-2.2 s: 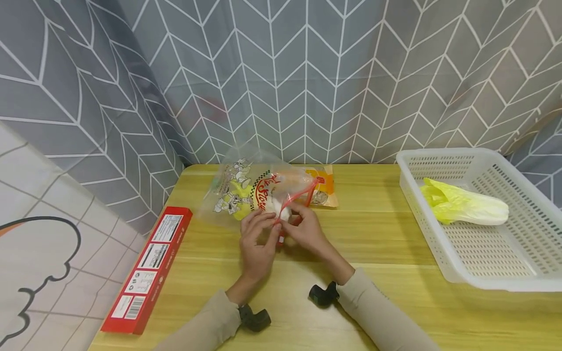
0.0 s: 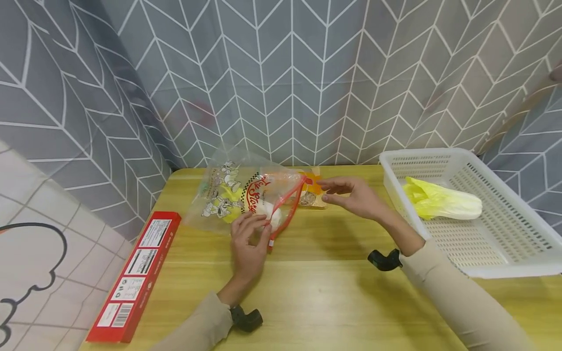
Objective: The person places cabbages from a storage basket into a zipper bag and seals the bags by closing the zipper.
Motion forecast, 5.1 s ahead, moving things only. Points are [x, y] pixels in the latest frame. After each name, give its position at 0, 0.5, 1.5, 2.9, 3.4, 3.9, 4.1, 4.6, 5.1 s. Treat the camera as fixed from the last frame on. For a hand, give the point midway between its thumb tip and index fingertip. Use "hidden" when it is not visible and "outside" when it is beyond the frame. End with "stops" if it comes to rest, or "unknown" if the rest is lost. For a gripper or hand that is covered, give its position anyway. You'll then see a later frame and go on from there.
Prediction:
napa cabbage: [442, 201] [442, 201] [442, 201] [438, 197] [436, 196] [438, 185] [437, 179] [447, 166] [404, 148]
right hand: [318, 191] [368, 165] [435, 186] [448, 197] [445, 199] [453, 184] [458, 177] [471, 165] [425, 148]

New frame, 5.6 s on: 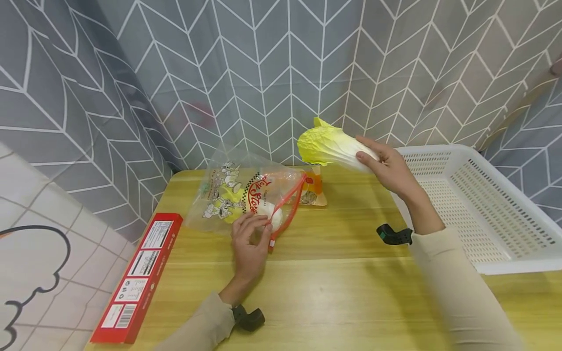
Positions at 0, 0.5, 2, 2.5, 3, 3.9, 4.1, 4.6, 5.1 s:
napa cabbage: [335, 147] [318, 162] [326, 218] [319, 210] [313, 197] [310, 197] [308, 198] [303, 196] [299, 204]
right hand: [356, 146] [340, 164] [345, 207] [333, 201] [328, 187] [328, 188] [328, 193] [320, 193] [316, 199]

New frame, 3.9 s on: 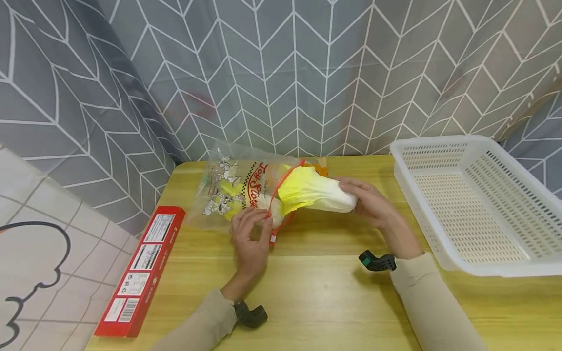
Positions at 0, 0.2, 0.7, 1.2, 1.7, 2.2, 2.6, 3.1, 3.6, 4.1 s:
clear Toy Story zipper bag: [246, 186] [246, 186] [242, 186] [240, 186] [237, 186] [237, 188] stops
napa cabbage: [314, 192] [313, 193] [308, 191] [303, 199] [302, 190] [299, 195] [300, 191] [293, 190] [293, 189] [288, 186]
right hand: [334, 183] [334, 188] [326, 188] [322, 194] [320, 187] [314, 191] [319, 184] [314, 186] [315, 186] [309, 182]

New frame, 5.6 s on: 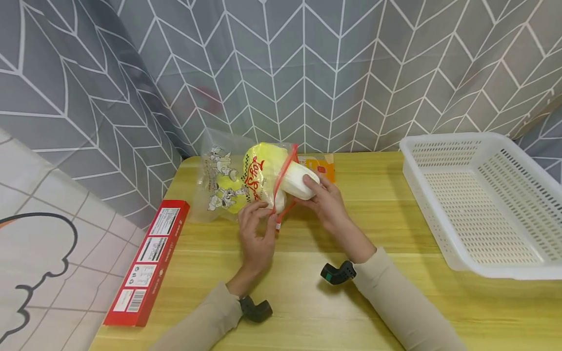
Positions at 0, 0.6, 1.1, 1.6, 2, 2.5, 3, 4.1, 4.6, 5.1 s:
clear Toy Story zipper bag: [243, 179] [243, 180] [245, 179] [245, 180] [247, 181] [247, 181] [245, 182] [251, 183] [252, 189] [258, 201]
napa cabbage: [280, 173] [276, 173] [277, 172] [268, 171] [269, 168] [266, 167] [263, 167] [264, 168] [264, 172] [266, 179]
napa cabbage: [250, 196] [250, 196] [250, 196] [250, 196] [250, 196] [250, 196] [250, 196] [252, 198] [255, 205] [264, 215]
left hand: [273, 214] [274, 215] [276, 216] [277, 217] [278, 217] [278, 218] [278, 218] [283, 218] [299, 215] [316, 209]
right hand: [303, 173] [298, 178] [302, 177] [295, 178] [294, 178] [293, 174] [288, 171] [331, 185] [337, 186] [342, 186]

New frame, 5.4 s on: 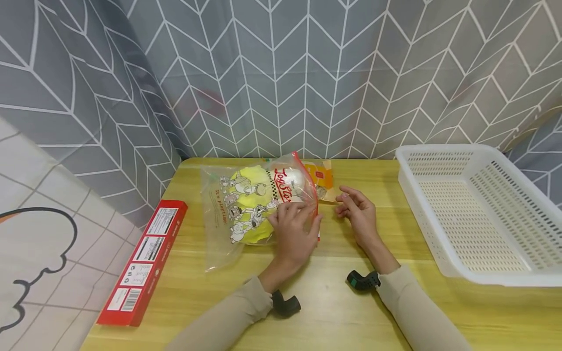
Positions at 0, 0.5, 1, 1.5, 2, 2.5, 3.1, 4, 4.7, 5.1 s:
clear Toy Story zipper bag: [259, 205] [261, 205] [259, 206] [264, 209] [272, 212] [273, 212] [293, 223] [315, 236] [317, 236] [319, 240]
napa cabbage: [268, 181] [271, 183] [269, 183] [271, 185] [276, 187] [276, 187] [287, 197] [300, 218] [298, 222] [298, 225]
napa cabbage: [266, 218] [273, 219] [271, 219] [279, 219] [290, 219] [291, 219] [314, 224] [337, 232] stops
left hand: [317, 211] [286, 189] [260, 191] [268, 193] unknown
right hand: [340, 190] [340, 191] [340, 191] [339, 195] [334, 219] [334, 223] [353, 201] [355, 193] stops

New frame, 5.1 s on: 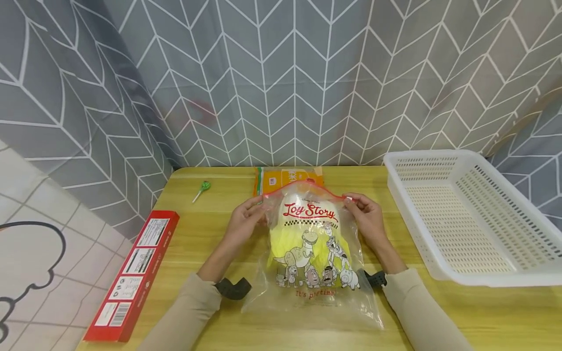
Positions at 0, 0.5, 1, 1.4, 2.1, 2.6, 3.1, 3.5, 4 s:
clear Toy Story zipper bag: [311, 246] [309, 254] [295, 236] [288, 212] [278, 231] [277, 228] [275, 229] [281, 234] [288, 237]
napa cabbage: [290, 232] [287, 240] [273, 226] [269, 210] [254, 235] [254, 235] [251, 235] [257, 236] [267, 241]
napa cabbage: [328, 239] [324, 240] [314, 226] [307, 213] [294, 232] [294, 230] [291, 232] [295, 238] [298, 246]
left hand: [262, 201] [259, 205] [238, 186] [222, 172] [222, 176] [216, 174] [216, 170] [251, 168] [321, 181]
right hand: [342, 198] [340, 195] [348, 176] [355, 167] [340, 179] [343, 179] [342, 180] stops

